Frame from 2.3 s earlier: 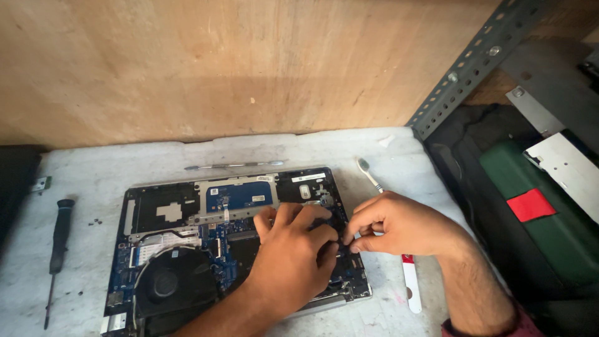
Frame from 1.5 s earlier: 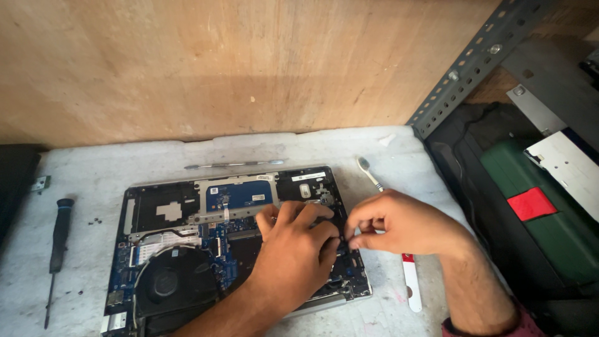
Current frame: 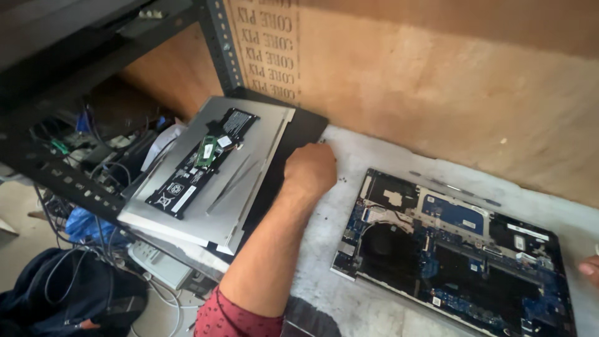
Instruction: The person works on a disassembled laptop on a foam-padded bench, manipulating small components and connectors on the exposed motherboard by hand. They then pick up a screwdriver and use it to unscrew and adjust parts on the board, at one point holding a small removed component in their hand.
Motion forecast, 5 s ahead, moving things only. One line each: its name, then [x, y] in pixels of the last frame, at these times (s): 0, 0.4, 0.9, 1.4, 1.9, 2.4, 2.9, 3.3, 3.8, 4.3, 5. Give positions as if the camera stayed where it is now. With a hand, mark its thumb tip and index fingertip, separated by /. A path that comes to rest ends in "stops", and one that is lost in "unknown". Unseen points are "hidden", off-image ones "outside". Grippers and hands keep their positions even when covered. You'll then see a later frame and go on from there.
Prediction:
dark green precision screwdriver: hidden [328, 148] [447, 199] [479, 212] [550, 243] [566, 241] [585, 283] [577, 273] [578, 274] [582, 275] [597, 270]
left hand: [328, 163]/[323, 162] [336, 158]/[324, 156] [452, 188]/[446, 191] [475, 213]/[462, 212] [487, 266]/[486, 250] [451, 245]/[459, 232] [311, 190]/[314, 189] [309, 166]/[313, 165] [324, 152]/[325, 154] [328, 141]/[328, 142] [336, 136]/[335, 140]
right hand: [541, 231]/[555, 246] [554, 230]/[563, 234] [509, 236]/[463, 239] [484, 267]/[465, 259] [515, 255]/[503, 246] [519, 253]/[503, 243] [509, 261]/[492, 249] [504, 257]/[487, 247] [502, 258]/[485, 250] [503, 258]/[486, 250] [519, 248]/[505, 240]

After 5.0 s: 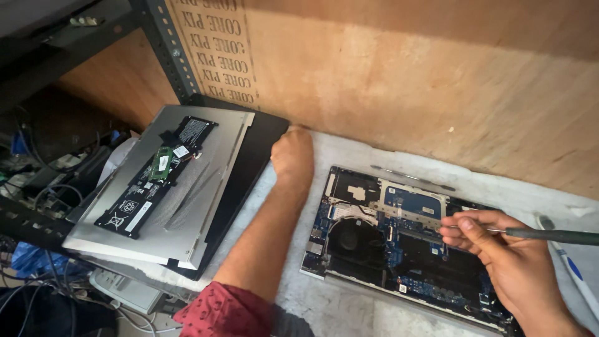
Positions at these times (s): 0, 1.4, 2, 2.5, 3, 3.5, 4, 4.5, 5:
dark green precision screwdriver: [533, 234] [525, 226] [514, 224] [517, 223] [518, 222] [497, 214] [466, 223] [463, 231] [517, 230]
left hand: [297, 134]/[297, 138] [322, 180]/[324, 178] [318, 177]/[319, 174] [319, 176]/[319, 174] [344, 176]/[345, 170] [438, 225]/[441, 227] [443, 241]/[440, 251] [439, 245]/[443, 258] [436, 243]/[440, 245]
right hand: [470, 223]/[458, 217] [467, 222]/[464, 216] [464, 219]/[463, 212] [464, 219]/[461, 213] [466, 221]/[465, 211] [474, 227]/[460, 226] [450, 247]/[442, 240] [446, 257]/[440, 247] [484, 242]/[472, 233]

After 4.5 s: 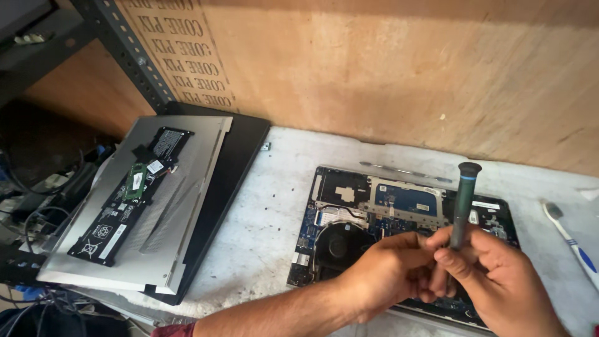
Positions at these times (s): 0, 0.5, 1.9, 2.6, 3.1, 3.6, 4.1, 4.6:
dark green precision screwdriver: [460, 229] [517, 228] [532, 229] [532, 221] [529, 220] [569, 220] outside outside
tiny black screw: hidden [442, 250] [439, 236] [451, 255] [451, 255] [478, 264] [554, 286] [534, 297]
left hand: [432, 248]/[437, 262] [429, 246]/[434, 248] [430, 236]/[433, 246] [445, 262]/[439, 267] [445, 261]/[442, 266] [395, 218]/[415, 217] [402, 224]/[420, 213] [484, 271]/[514, 266]
right hand: [442, 259]/[436, 247] [481, 242]/[468, 232] [495, 230]/[513, 222] [508, 227]/[510, 214] [532, 217]/[597, 169] [576, 211]/outside outside [587, 270]/outside

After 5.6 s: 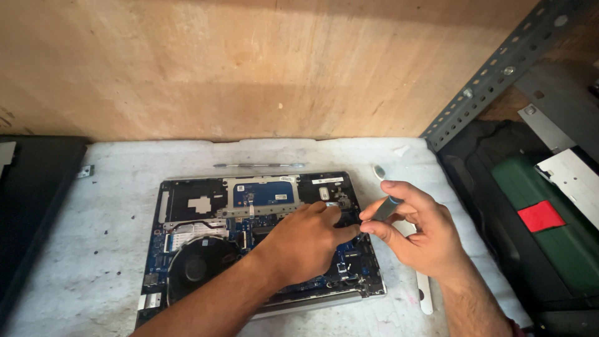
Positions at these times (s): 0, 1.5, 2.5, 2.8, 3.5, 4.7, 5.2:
left hand: [327, 249]/[356, 233] [327, 249]/[356, 233] [330, 249]/[357, 235] [333, 259]/[342, 248] [305, 193]/[316, 189] [333, 201]/[337, 203] [356, 243]/[357, 235]
right hand: [370, 228]/[384, 185] [376, 239]/[386, 195] [375, 238]/[387, 192] [378, 238]/[389, 191] [373, 236]/[384, 190] [375, 232]/[389, 185] [383, 236]/[392, 194]

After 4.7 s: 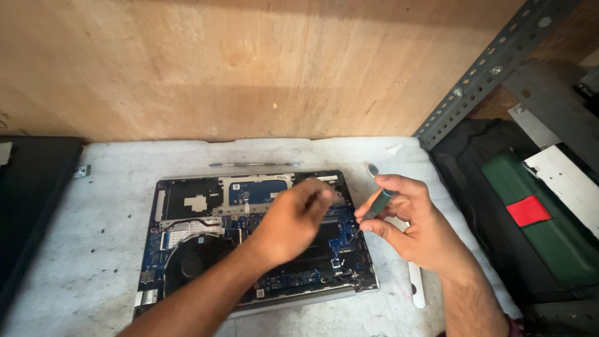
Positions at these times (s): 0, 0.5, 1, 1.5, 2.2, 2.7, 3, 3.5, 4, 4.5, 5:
dark green precision screwdriver: [372, 213] [374, 217] [371, 220] [390, 197] [383, 193] [413, 186] [419, 183] [421, 189] [425, 195] [422, 222] [407, 231]
left hand: [326, 197]/[330, 199] [350, 238]/[351, 231] [352, 236]/[347, 231] [324, 169]/[348, 188] [317, 164]/[361, 192] [335, 180]/[352, 194] [343, 192]/[350, 202] [340, 186]/[342, 196] [339, 189]/[344, 187] [362, 270]/[364, 259] [365, 269]/[360, 259]
right hand: [368, 227]/[381, 181] [375, 231]/[383, 189] [372, 232]/[380, 197] [378, 209]/[411, 163] [373, 204]/[421, 166] [407, 188]/[474, 159] [413, 184]/[480, 159] [412, 188]/[480, 174] [425, 193]/[505, 192] [424, 221]/[444, 168] [405, 238]/[420, 186]

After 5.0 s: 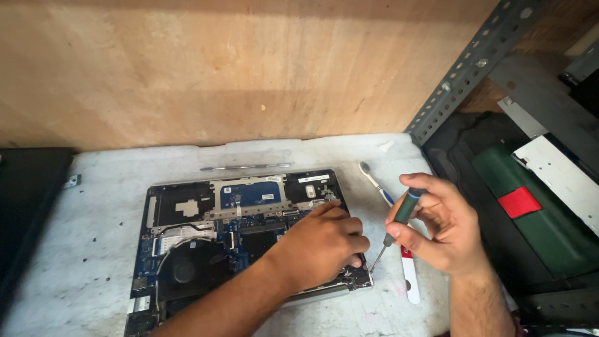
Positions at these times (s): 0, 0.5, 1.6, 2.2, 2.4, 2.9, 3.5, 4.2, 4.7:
dark green precision screwdriver: [396, 226] [385, 231] [378, 256] [395, 260] [393, 259] [391, 265] [396, 264] [397, 256] [375, 259]
left hand: [357, 266]/[352, 256] [355, 267]/[356, 255] [356, 267]/[359, 255] [355, 267]/[357, 257] [355, 268]/[357, 257] [337, 246]/[355, 235] [325, 219]/[343, 211] [329, 227]/[339, 220] [323, 244]/[351, 239]
right hand: [394, 232]/[406, 180] [382, 241]/[392, 193] [385, 273]/[391, 234] [390, 277]/[417, 236] [389, 274]/[418, 230] [391, 276]/[412, 241] [381, 271]/[423, 239] [387, 261]/[428, 220] [375, 264]/[371, 250]

